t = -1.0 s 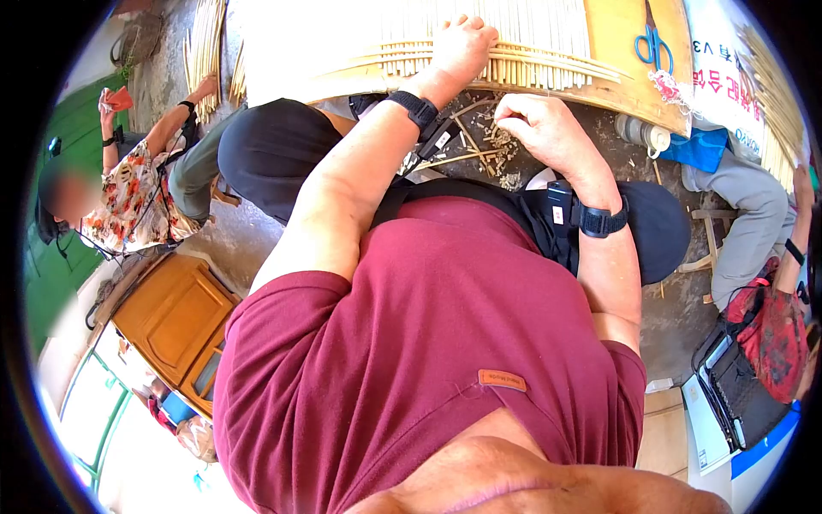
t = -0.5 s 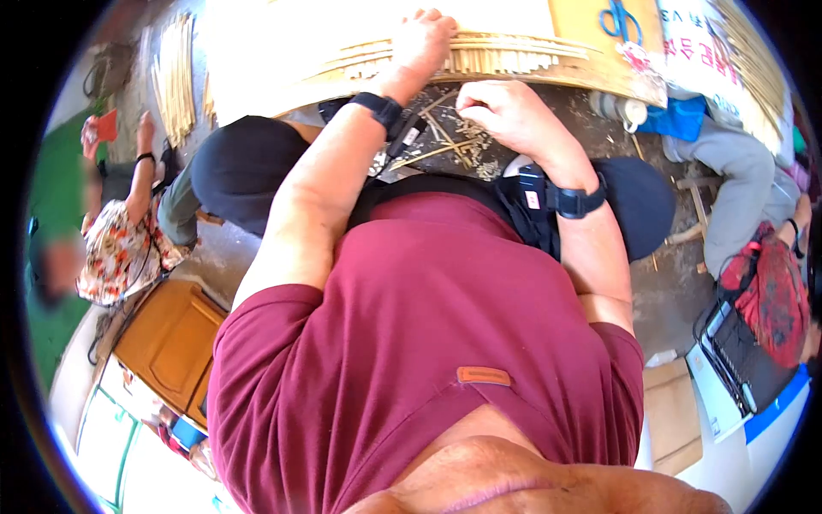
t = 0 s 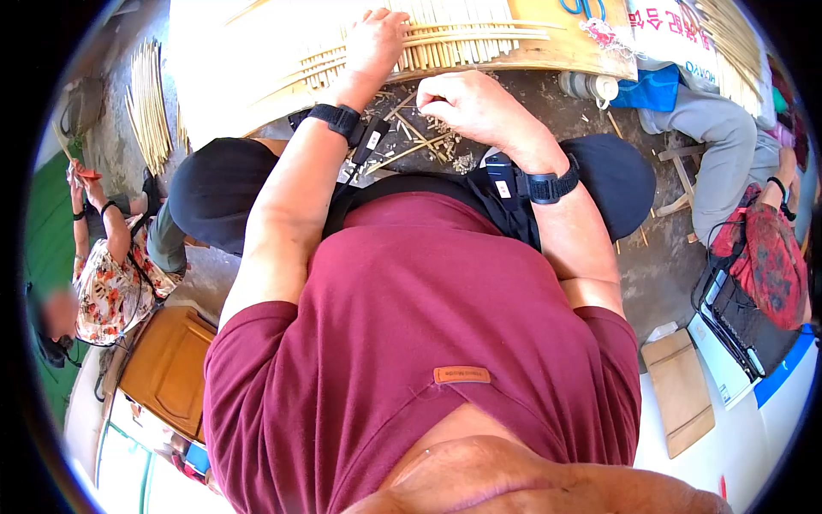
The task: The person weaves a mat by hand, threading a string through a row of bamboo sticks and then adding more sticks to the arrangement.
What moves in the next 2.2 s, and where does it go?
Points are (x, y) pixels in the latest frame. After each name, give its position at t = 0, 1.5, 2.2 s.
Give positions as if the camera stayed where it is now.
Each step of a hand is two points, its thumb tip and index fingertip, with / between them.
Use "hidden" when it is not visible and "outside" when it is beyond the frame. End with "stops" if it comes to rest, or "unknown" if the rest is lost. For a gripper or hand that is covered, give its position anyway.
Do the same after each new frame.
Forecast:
thin bamboo stick: hidden (437, 5) (477, 27)
thin white string: hidden (444, 66) (447, 127)
left hand: (404, 23)/(407, 17) (410, 16)/(417, 25) (425, 60)/(425, 53)
right hand: (425, 104)/(429, 101) (450, 77)/(441, 33) (456, 128)/(433, 76)

